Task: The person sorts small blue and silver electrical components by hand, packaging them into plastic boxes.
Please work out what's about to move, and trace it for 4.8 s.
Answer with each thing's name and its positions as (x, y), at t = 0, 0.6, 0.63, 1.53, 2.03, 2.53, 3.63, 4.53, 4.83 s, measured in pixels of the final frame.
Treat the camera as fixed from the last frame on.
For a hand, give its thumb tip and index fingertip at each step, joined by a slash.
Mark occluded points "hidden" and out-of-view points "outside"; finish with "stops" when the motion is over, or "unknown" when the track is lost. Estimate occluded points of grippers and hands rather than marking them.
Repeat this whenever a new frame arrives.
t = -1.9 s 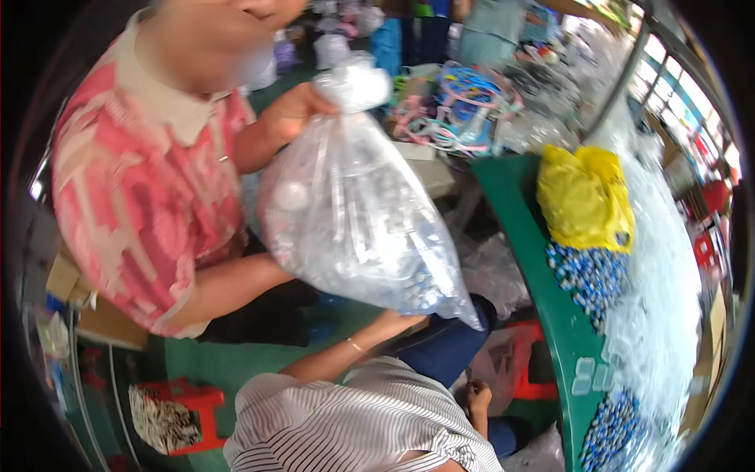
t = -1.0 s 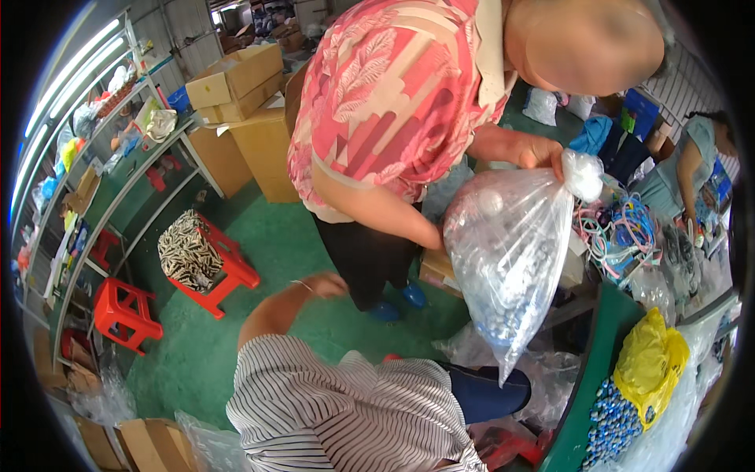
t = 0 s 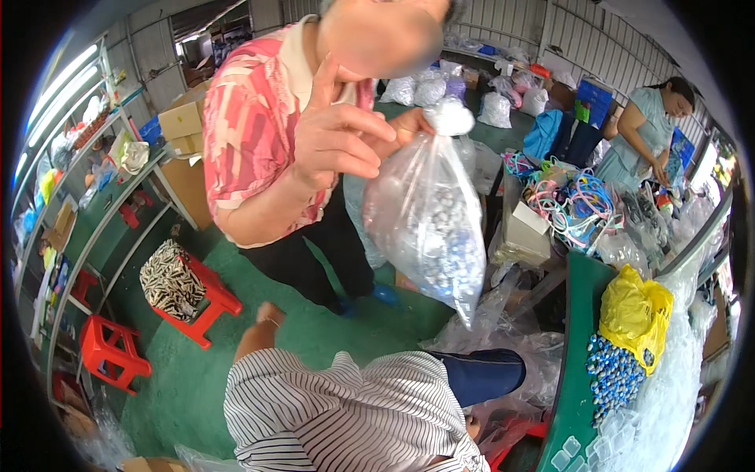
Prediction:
small blue and silver component: hidden (395, 325) (392, 321) (469, 335) (413, 399) (418, 386) (474, 341) hidden hidden
large clear plastic bag: (505, 427) (508, 431) (509, 431) (506, 429) (511, 432) (516, 434) (500, 451) (508, 428) (503, 433)
left hand: (275, 307)/(274, 306) (399, 332)/(398, 328) (400, 328)/(399, 324) (464, 345)/(488, 336) (429, 406)/(428, 433) (430, 396)/(434, 419) (471, 355)/(486, 353) (462, 367)/(464, 368) (448, 380)/(457, 378)

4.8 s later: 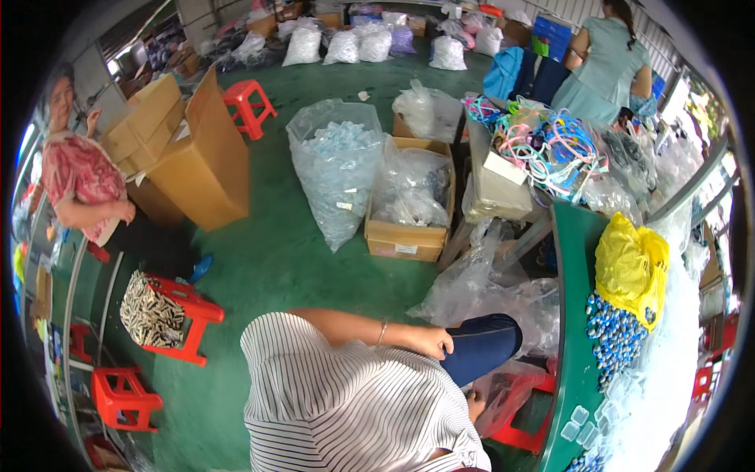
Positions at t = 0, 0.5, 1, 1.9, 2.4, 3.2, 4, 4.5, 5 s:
small blue and silver component: hidden (427, 342) (436, 354) (540, 418) (571, 409) (571, 413) (577, 413) (569, 407) (571, 405)
small blue and silver component: hidden hidden hidden hidden outside outside (568, 442) hidden hidden
large clear plastic bag: (505, 395) (484, 392) (498, 406) (489, 405) stops
left hand: (441, 360)/(450, 354) (422, 349)/(440, 342) (435, 358)/(447, 354) (539, 414)/(550, 417) (566, 411)/(574, 412) (567, 418)/(573, 416) (574, 415)/(580, 413) (568, 410)/(572, 405) (568, 408)/(573, 403)
right hand: (471, 391)/(472, 390) (460, 386)/(459, 387) (489, 396)/(491, 393) (534, 451)/(541, 447) outside outside (567, 443)/(575, 442) (573, 428)/(576, 427) (573, 424)/(577, 423)

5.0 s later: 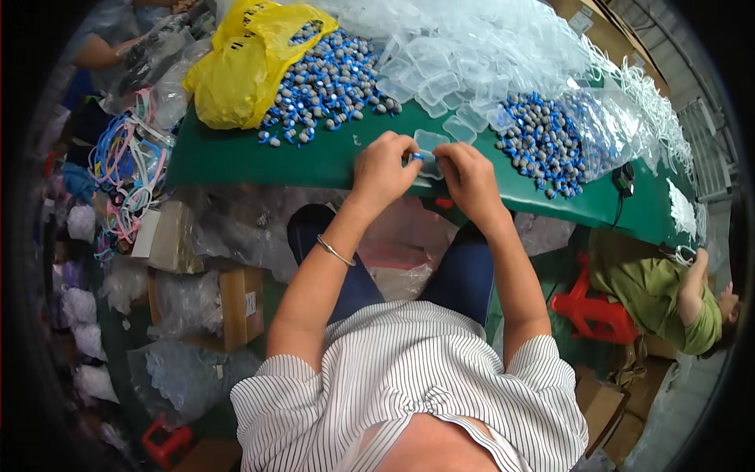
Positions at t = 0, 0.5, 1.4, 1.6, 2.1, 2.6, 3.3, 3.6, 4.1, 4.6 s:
clear hinged plastic box: (429, 153) (427, 150) (433, 157) (435, 158) (431, 175) (400, 245) hidden hidden hidden hidden
small blue and silver component: (415, 156) (428, 160) (429, 170) (429, 170) hidden hidden hidden hidden hidden hidden
large clear plastic bag: (399, 250) (399, 250) (399, 250) (399, 250) (399, 250) (402, 256) (410, 254) (403, 252) (397, 255) (434, 253)
left hand: (420, 160)/(413, 152) (429, 168)/(423, 156) (424, 181)/(422, 153) (425, 180)/(422, 145) (424, 181)/(421, 167) (398, 250)/(391, 243) (389, 238)/(383, 236) (368, 228)/(360, 228) (367, 221)/(368, 205) (375, 210)/(363, 195)
right hand: (444, 157)/(444, 153) (442, 165)/(437, 156) (451, 146)/(449, 132) (447, 152)/(448, 134) (437, 188)/(437, 168) (410, 259)/(410, 247) (441, 242)/(440, 232) (482, 199)/(480, 188) (400, 259)/(398, 254) (392, 253)/(389, 238)

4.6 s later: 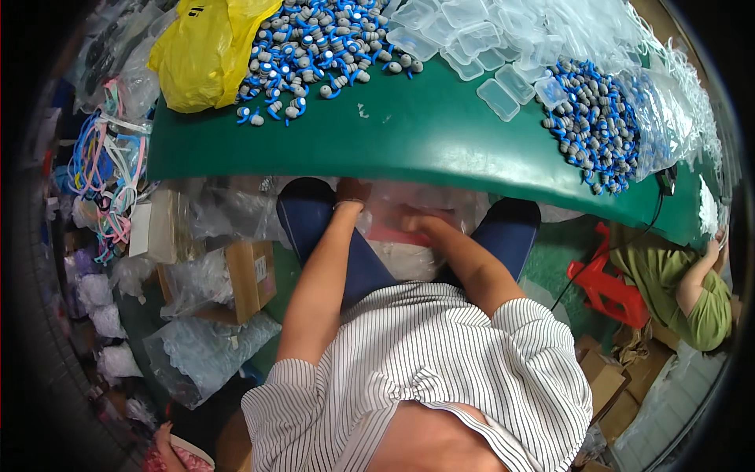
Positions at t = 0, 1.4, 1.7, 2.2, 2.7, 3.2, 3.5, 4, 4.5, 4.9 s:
large clear plastic bag: (403, 230) (375, 220) (369, 214) stops
left hand: (336, 199)/(321, 185) (338, 252)/(326, 232) (341, 299)/(336, 278) (342, 295)/(340, 276) unknown
right hand: (361, 236)/(356, 220) (372, 251)/(369, 242) (363, 261)/(366, 250) stops

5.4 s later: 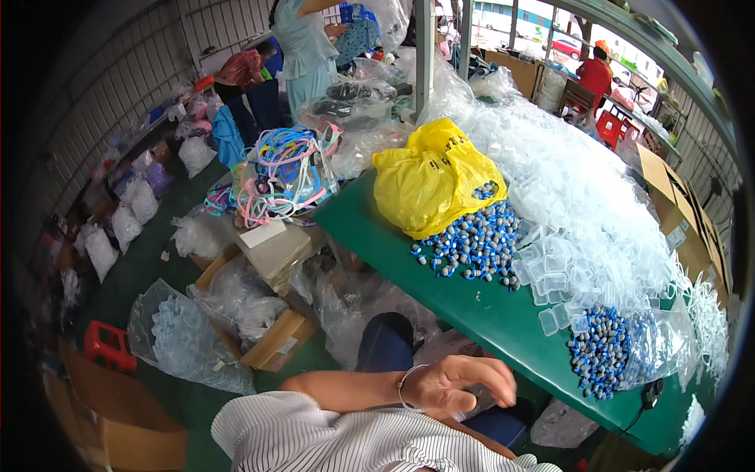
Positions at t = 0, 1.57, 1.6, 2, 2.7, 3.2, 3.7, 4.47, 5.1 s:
large clear plastic bag: (454, 348) (465, 361) (465, 361) (465, 361) (462, 358) (464, 373) stops
left hand: (474, 395)/(508, 397) (437, 432)/outside (436, 435)/outside (427, 428)/(519, 471) (468, 416)/(473, 407) (393, 398)/(408, 390) (394, 395)/(408, 390) unknown

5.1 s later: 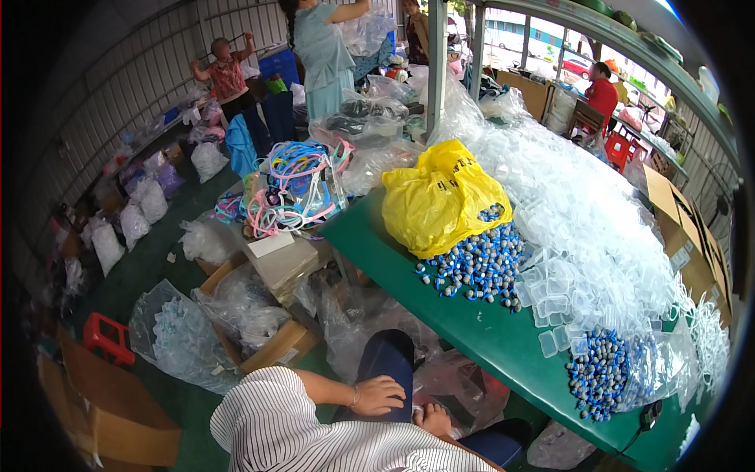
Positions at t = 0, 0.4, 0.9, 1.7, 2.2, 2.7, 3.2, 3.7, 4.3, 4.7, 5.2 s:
clear hinged plastic box: (554, 341) (554, 341) (554, 341) (554, 341) (550, 342) (543, 345) (540, 342) (532, 354) (532, 361) stops
small blue and silver component: hidden hidden hidden hidden hidden hidden hidden (510, 302) (502, 326) stops
large clear plastic bag: (459, 389) (459, 389) (458, 389) (456, 406) stops
right hand: (416, 413)/(427, 411) (417, 413)/(427, 410) (417, 414)/(427, 411) (442, 412)/(445, 408) (540, 354)/(551, 342) (539, 357)/(551, 345) (534, 353)/(550, 338) (535, 362)/(540, 349) (554, 377)/(559, 370) (575, 371)/(579, 366) (569, 365)/(572, 362)

